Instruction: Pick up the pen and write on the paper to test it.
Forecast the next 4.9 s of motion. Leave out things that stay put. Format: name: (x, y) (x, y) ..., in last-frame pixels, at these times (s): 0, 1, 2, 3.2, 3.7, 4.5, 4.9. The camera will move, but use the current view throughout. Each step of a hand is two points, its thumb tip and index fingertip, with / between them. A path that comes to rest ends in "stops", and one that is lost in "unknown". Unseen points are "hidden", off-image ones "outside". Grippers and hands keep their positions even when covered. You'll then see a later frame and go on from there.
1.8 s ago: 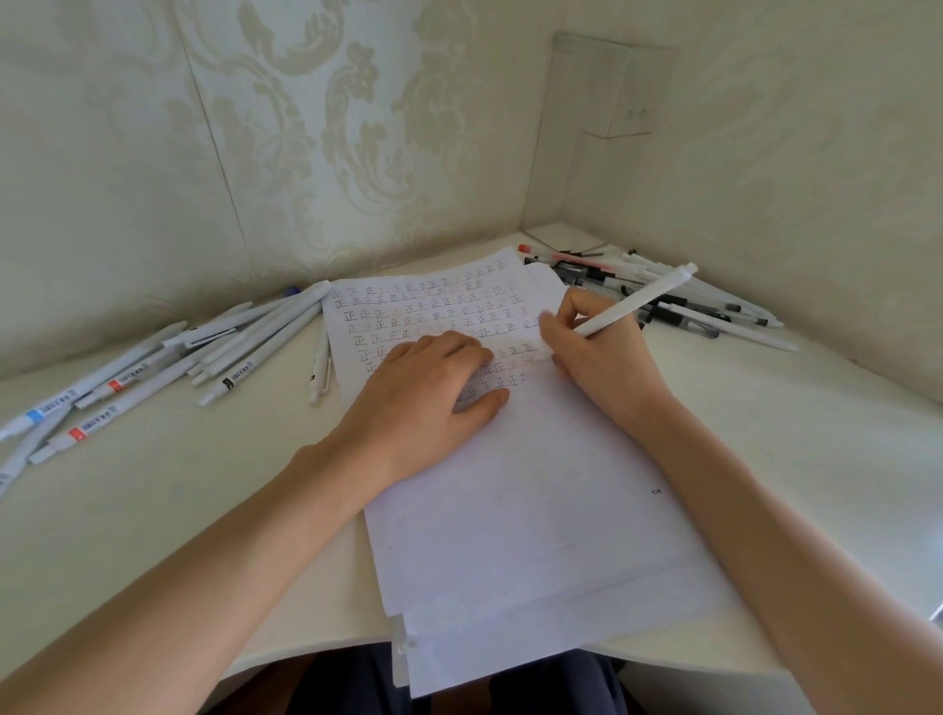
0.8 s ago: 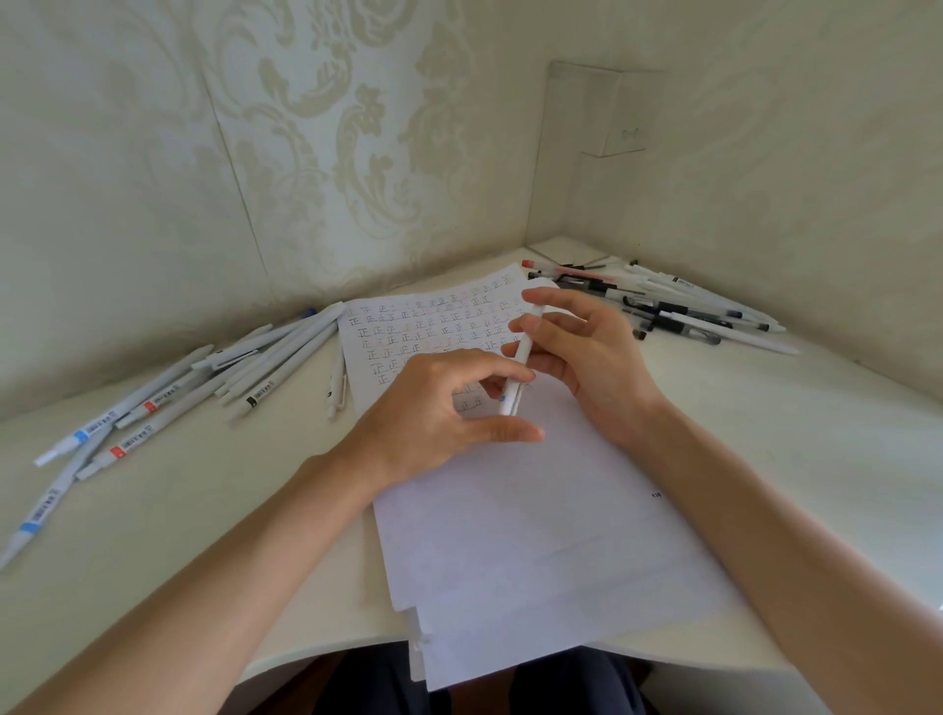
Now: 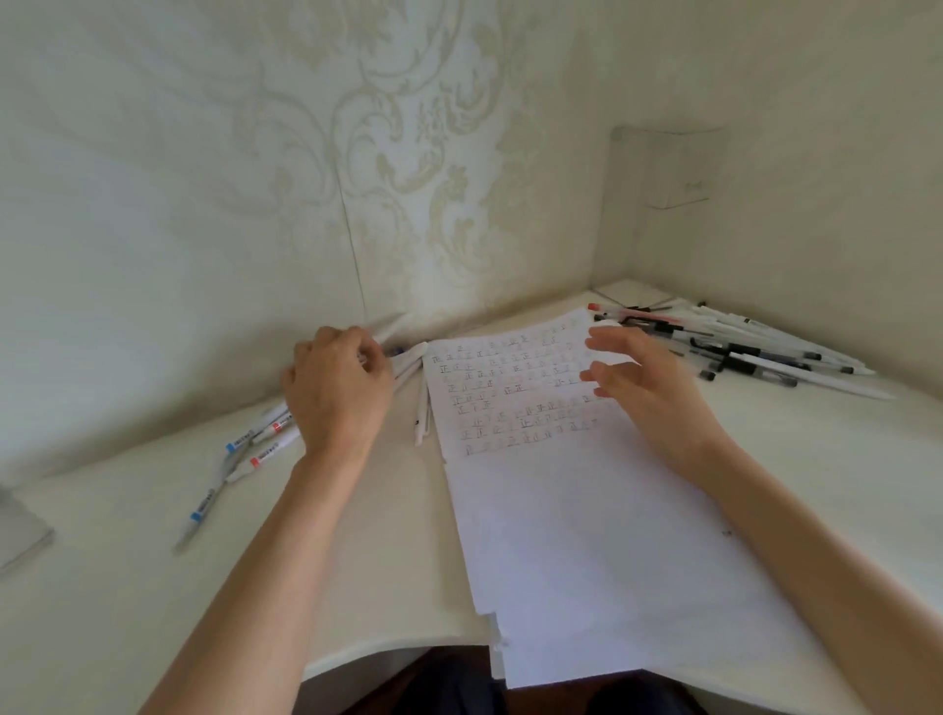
white retractable pen: (368, 342) (380, 368) stops
clear pen with black end: hidden (701, 261) (605, 376) (663, 364) stops
left hand: (357, 357)/(369, 352) (576, 438)/(555, 396) (564, 398)/(544, 411) (584, 448)/(570, 415) (583, 449)/(573, 415) (566, 437)/(570, 408) (543, 406)/(538, 369)
right hand: (596, 363)/(587, 332) (759, 303)/(762, 301) (577, 373)/(577, 385) (604, 391)/(629, 392) (609, 391)/(630, 392) (614, 390)/(642, 392) (619, 328)/(596, 364)

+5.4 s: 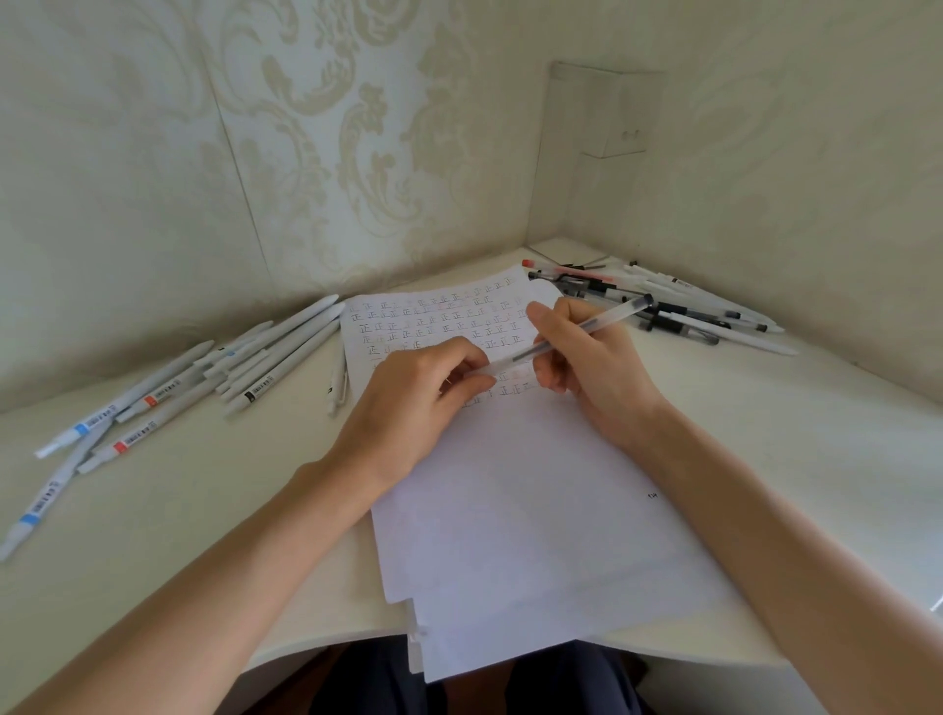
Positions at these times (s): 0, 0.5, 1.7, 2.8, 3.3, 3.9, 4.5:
clear pen with black end: (567, 335) (522, 348) (287, 312) stops
clear pen with black end: hidden hidden hidden (529, 331) (550, 327) (624, 315) (608, 308)
left hand: (493, 376)/(484, 369) (471, 370)/(469, 363) (488, 398)/(482, 364) (475, 360)/(468, 361) (503, 363)/(478, 382) (562, 396)/(523, 343) (567, 394)/(531, 346)
right hand: (527, 309)/(553, 346) (498, 309)/(522, 342) (613, 328)/(626, 319) (545, 321)/(555, 322) (519, 331)/(528, 344) (552, 310)/(563, 327) (550, 344)/(581, 352)

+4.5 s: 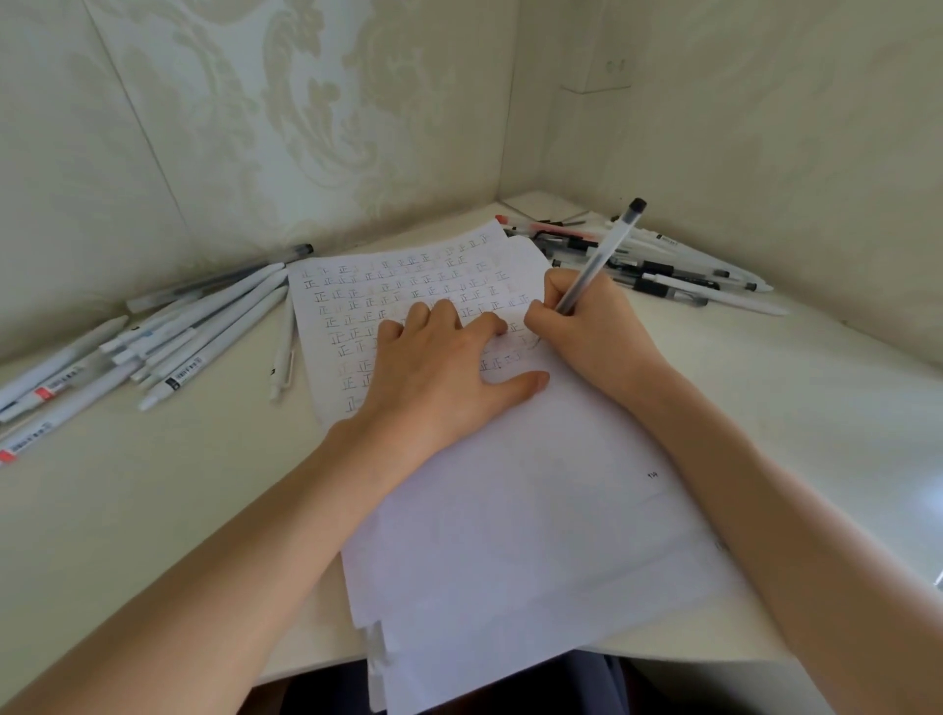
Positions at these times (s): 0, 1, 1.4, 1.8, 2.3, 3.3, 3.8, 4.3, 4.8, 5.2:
clear pen with black end: (592, 267) (587, 265) (628, 272) (595, 280) (590, 281) (363, 217) (298, 277) (240, 331) stops
gel pen with black grip: hidden hidden hidden hidden hidden hidden hidden (670, 302) (628, 231) (671, 200)
left hand: (547, 366)/(506, 312) (506, 339)/(477, 299) (471, 314)/(473, 295) (484, 321)/(486, 314) (496, 320)/(489, 313) (309, 264)/(314, 269) (325, 304)/(326, 274) (427, 349)/(440, 334) (460, 333)/(439, 303) (465, 356)/(447, 332)
right hand: (528, 310)/(562, 318) (532, 318)/(568, 318) (576, 224)/(545, 270) (560, 243)/(578, 279) (554, 248)/(585, 287) (585, 189)/(532, 224) (560, 242)/(547, 268) (619, 286)/(620, 279) (613, 213)/(641, 233) (672, 181)/(690, 208)

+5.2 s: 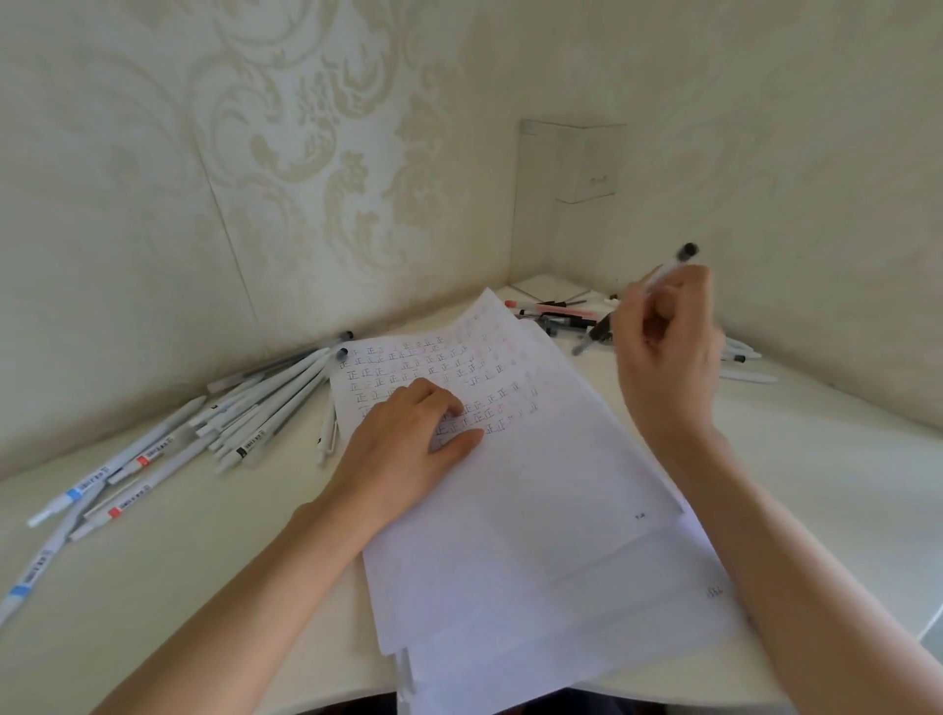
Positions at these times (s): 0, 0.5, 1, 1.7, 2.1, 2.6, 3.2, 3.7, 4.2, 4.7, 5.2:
gel pen with black grip: (637, 298) (514, 364) (522, 368) (517, 370) (620, 342) (605, 349) (605, 351) (605, 352) (600, 345) (611, 355) (586, 357)
left hand: (480, 425)/(464, 404) (486, 421)/(469, 395) (479, 409)/(477, 382) (494, 407)/(470, 391) (539, 423)/(487, 378) (547, 427)/(509, 382) (547, 427)/(518, 382) (547, 426)/(520, 382) (543, 426)/(516, 380) (507, 397)/(491, 383) (531, 396)/(519, 400)
right hand: (635, 284)/(652, 304) (528, 339)/(532, 356) (507, 376)/(513, 377) (498, 368)/(480, 387) (561, 316)/(591, 345) (537, 369)/(561, 388) (545, 373)/(569, 391) (543, 372)/(565, 394) (551, 376)/(578, 384) (534, 339)/(569, 367) (519, 347)/(565, 375)

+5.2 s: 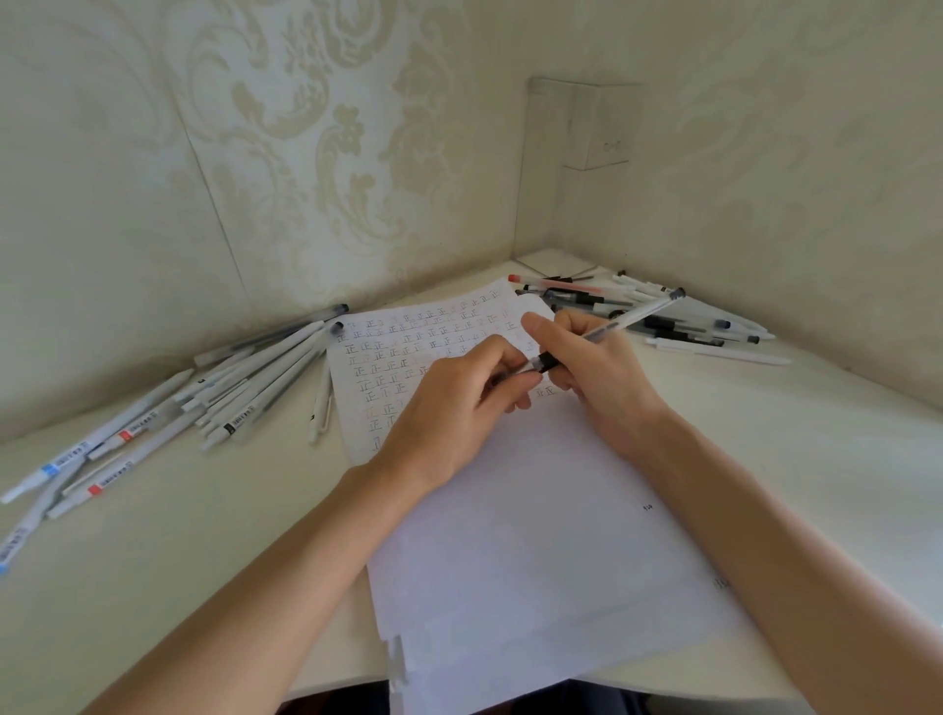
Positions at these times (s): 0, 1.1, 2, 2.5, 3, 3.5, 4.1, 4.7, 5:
gel pen with black grip: (592, 335) (223, 369) stops
white retractable pen: (719, 351) (719, 351) (670, 319) (605, 332) (655, 305) (642, 309) (621, 316) stops
left hand: (536, 375)/(522, 378) (344, 348)/(349, 325) (545, 396)/(522, 350) (512, 413)/(483, 363) (552, 432)/(522, 374) (575, 458)/(573, 405) (564, 453)/(578, 405) stops
right hand: (523, 322)/(572, 352) (496, 342)/(495, 353) (609, 288)/(611, 287) (520, 331)/(555, 351) (648, 249)/(603, 309) (579, 345)/(605, 353) (570, 356)/(599, 360) (566, 357)/(595, 363) (575, 350)/(606, 359)

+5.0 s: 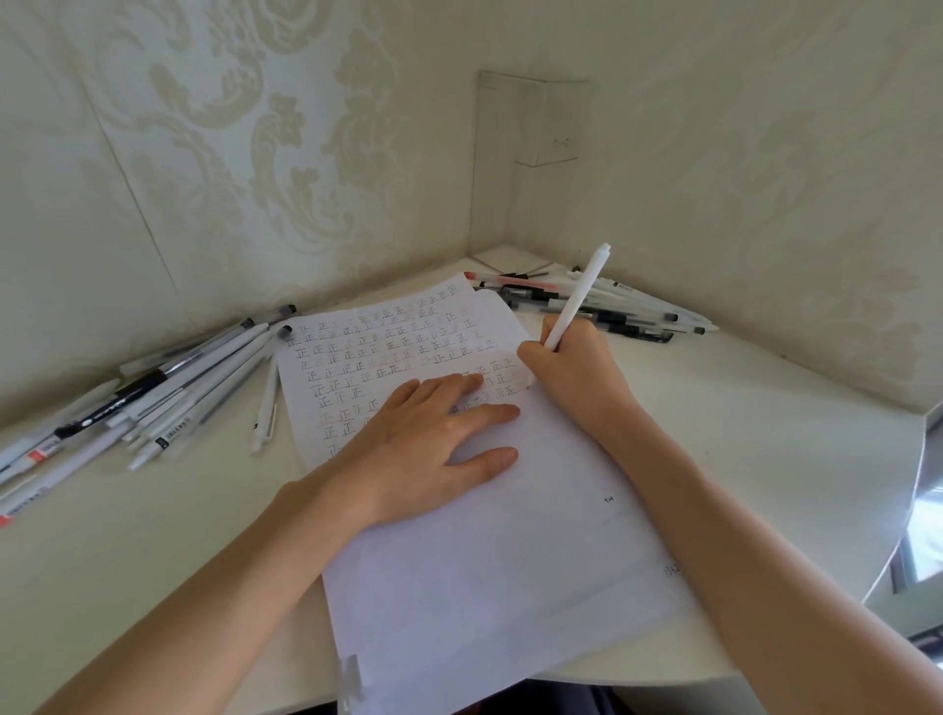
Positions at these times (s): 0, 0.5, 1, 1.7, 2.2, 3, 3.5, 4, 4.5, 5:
white retractable pen: (572, 308) (498, 346) (445, 330) (358, 342) (305, 350) stops
gel pen with black grip and barcode: hidden hidden hidden (634, 340) (585, 319) (509, 318) (490, 332) (562, 284) (407, 367) (401, 369)
left hand: (522, 450)/(528, 401) (510, 434)/(484, 360) (438, 374)/(452, 359) (363, 371)/(364, 350) (421, 366)/(414, 346) (420, 341)/(427, 334) (456, 360)/(450, 371) (359, 468)/(328, 415) (341, 467)/(313, 417) (340, 468)/(319, 418)
right hand: (530, 346)/(559, 354) (524, 311)/(509, 289) (495, 309)/(484, 277) (594, 335)/(593, 327) (548, 322)/(534, 298) (493, 299)/(489, 321) (455, 333)/(474, 350) (483, 298)/(493, 307) (346, 408)/(376, 409) (346, 413)/(373, 414)

